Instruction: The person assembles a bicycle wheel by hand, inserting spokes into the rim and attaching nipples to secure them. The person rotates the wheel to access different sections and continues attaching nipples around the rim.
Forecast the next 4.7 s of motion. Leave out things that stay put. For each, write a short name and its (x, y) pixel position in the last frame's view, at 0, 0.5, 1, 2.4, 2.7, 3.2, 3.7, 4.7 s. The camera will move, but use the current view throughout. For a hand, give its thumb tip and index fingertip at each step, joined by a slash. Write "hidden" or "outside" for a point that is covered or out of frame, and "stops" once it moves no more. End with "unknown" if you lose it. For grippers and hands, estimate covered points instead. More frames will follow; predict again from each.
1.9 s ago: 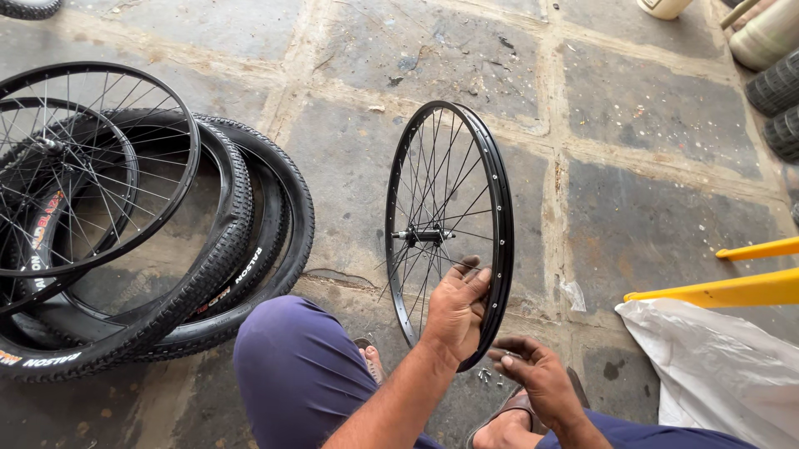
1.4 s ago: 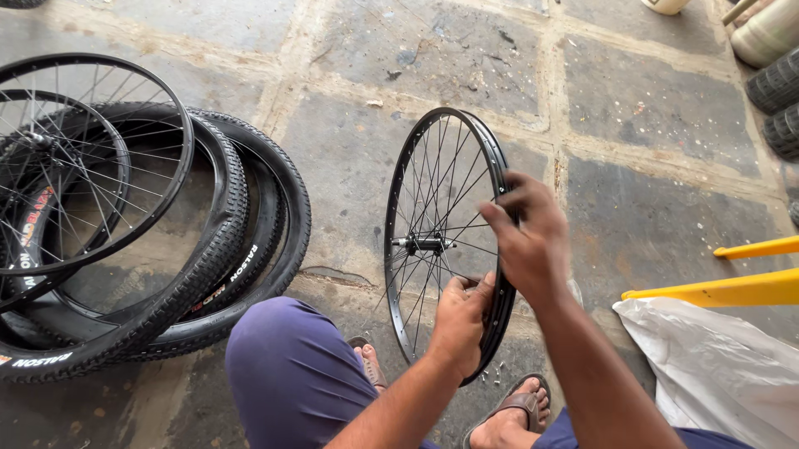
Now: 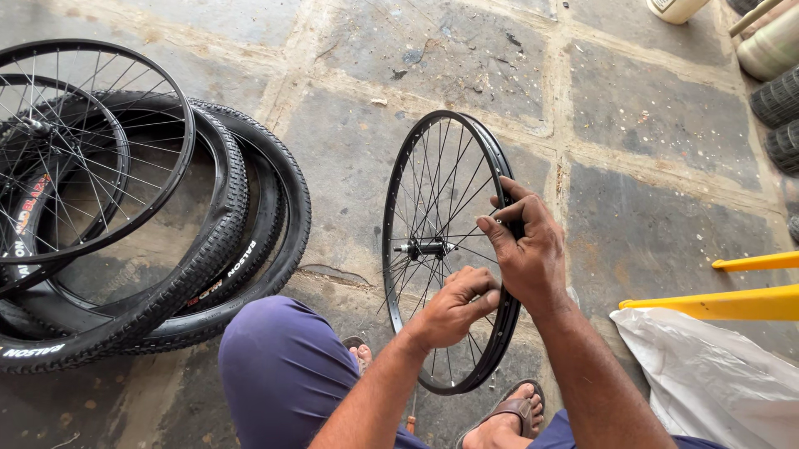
black spoked bicycle wheel: (447, 249) (447, 238) (460, 239) (464, 239) (467, 235) (471, 224) (469, 224) (464, 223)
left hand: (500, 299)/(499, 300) (466, 285)/(461, 282) (497, 289)/(490, 282) (486, 299)/(481, 281) (486, 305)/(479, 284) (486, 300)/(478, 283) (483, 294)/(475, 275) (480, 296)/(473, 278)
right hand: (482, 220)/(498, 221) (489, 180)/(504, 179) (542, 275)/(549, 264) (521, 303)/(525, 297) (496, 364)/(501, 358) (488, 364)/(496, 369) (485, 358)/(484, 363) (477, 337)/(469, 340)

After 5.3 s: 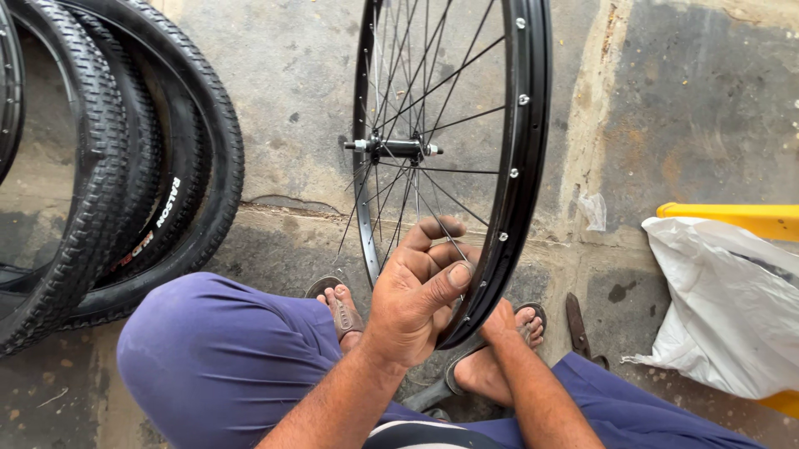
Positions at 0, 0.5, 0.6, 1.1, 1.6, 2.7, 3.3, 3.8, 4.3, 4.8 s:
black spoked bicycle wheel: (439, 148) (437, 146) (435, 146) (420, 130) (421, 151) (367, 158) (365, 165) (368, 170) (393, 161) (394, 165)
left hand: (459, 270)/(458, 224) (455, 270)/(453, 227) (455, 268)/(452, 230) (472, 240)/(462, 208) (488, 232)/(479, 206) (350, 175)/(337, 162) (338, 164)/(334, 162) (341, 162)/(335, 167) (398, 217)/(388, 237) (443, 257)/(454, 239)
right hand: (462, 296)/(467, 290) (489, 270)/(481, 267) (489, 269)/(482, 266) (466, 266)/(481, 256) (553, 191)/(547, 195) (362, 36)/(411, 54) (349, 68)/(396, 89) (347, 70)/(400, 89) (406, 34)/(446, 55) (440, 23)/(471, 49)

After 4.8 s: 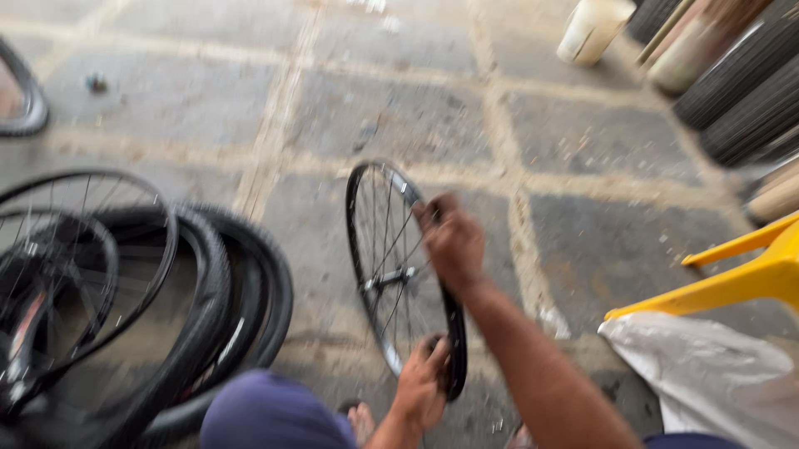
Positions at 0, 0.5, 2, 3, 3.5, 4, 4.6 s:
black spoked bicycle wheel: (404, 277) (398, 284) (420, 284) (412, 282) (409, 280) stops
left hand: (444, 345)/(449, 335) (443, 326)/(448, 317) (455, 315)/(456, 313) (443, 324)/(441, 313) (438, 319)/(436, 307) stops
right hand: (419, 205)/(434, 213) (476, 373)/(475, 367) (469, 345)/(468, 335) (432, 263)/(446, 272) (427, 261)/(440, 267) stops

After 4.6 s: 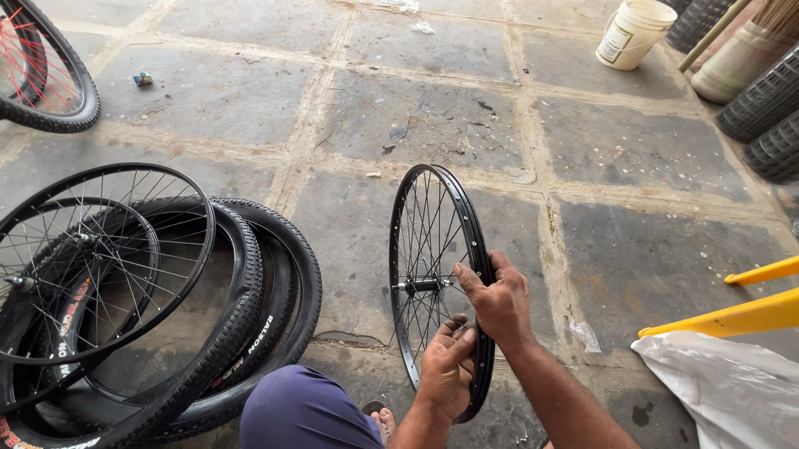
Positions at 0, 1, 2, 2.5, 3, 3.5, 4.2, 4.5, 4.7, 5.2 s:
left hand: (467, 324)/(464, 313) (457, 321)/(441, 317) (492, 345)/(492, 339) (492, 343)/(491, 335) (494, 342)/(492, 335) (496, 336)/(495, 325) (497, 319)/(493, 309) (493, 323)/(499, 309) stops
right hand: (457, 269)/(471, 273) (469, 256)/(481, 265) (541, 383)/(537, 375) (528, 377)/(522, 366) (508, 362)/(517, 352) (490, 272)/(509, 274) (474, 256)/(488, 252) (475, 261)/(489, 257) stops

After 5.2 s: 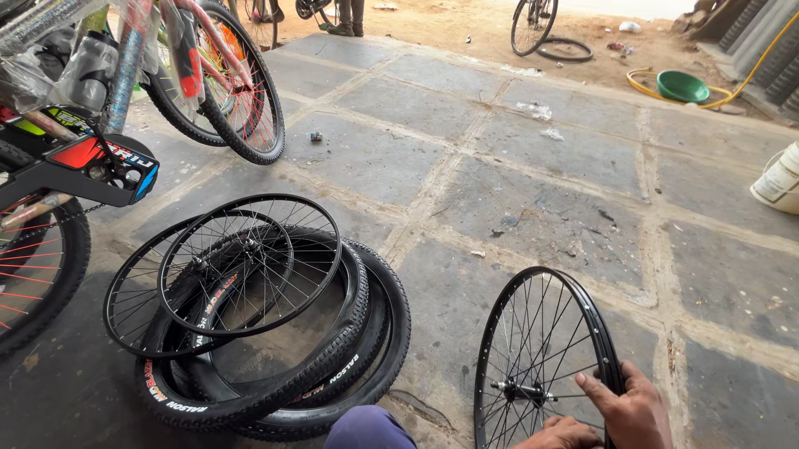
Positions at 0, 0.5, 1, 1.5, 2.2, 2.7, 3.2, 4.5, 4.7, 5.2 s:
left hand: outside/(603, 446) outside outside (605, 447)/(608, 446) outside/(609, 445) (540, 426)/(531, 419) (510, 416)/(500, 411) (507, 399)/(499, 391) (502, 393)/(494, 397) (497, 432)/(490, 412)
right hand: (581, 376)/(599, 381) (583, 377)/(601, 381) (585, 378)/(603, 382) (588, 376)/(606, 378) (584, 373)/(601, 376) (575, 348)/(589, 356) (569, 356)/(586, 365) (568, 365)/(585, 373) (563, 363)/(581, 366) (560, 354)/(576, 364)

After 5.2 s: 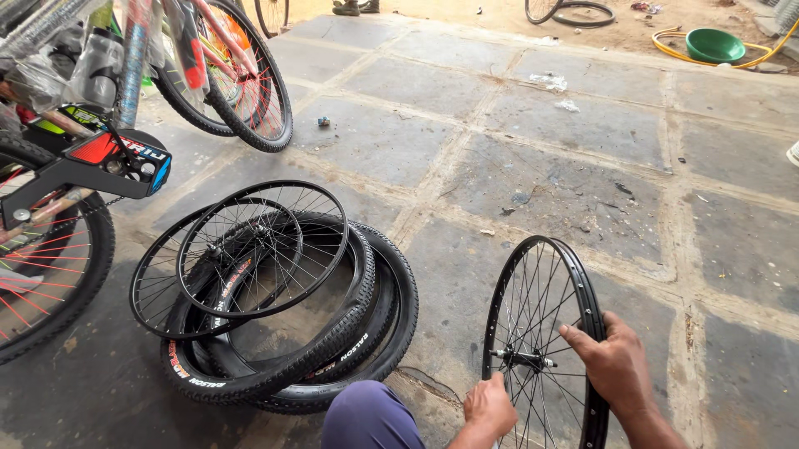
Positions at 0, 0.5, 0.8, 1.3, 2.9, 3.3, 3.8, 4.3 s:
black spoked bicycle wheel: (541, 357) (540, 359) (541, 361) (547, 360) (559, 370) (564, 380) stops
left hand: (505, 405)/(499, 386) (518, 416)/(513, 411) (557, 420)/(538, 429) (579, 433)/(579, 432) (613, 415)/(608, 412) (604, 432)/(600, 427) stops
right hand: (565, 326)/(582, 337) (564, 324)/(579, 336) (566, 324)/(582, 335) (597, 316)/(598, 327) outside outside outside outside

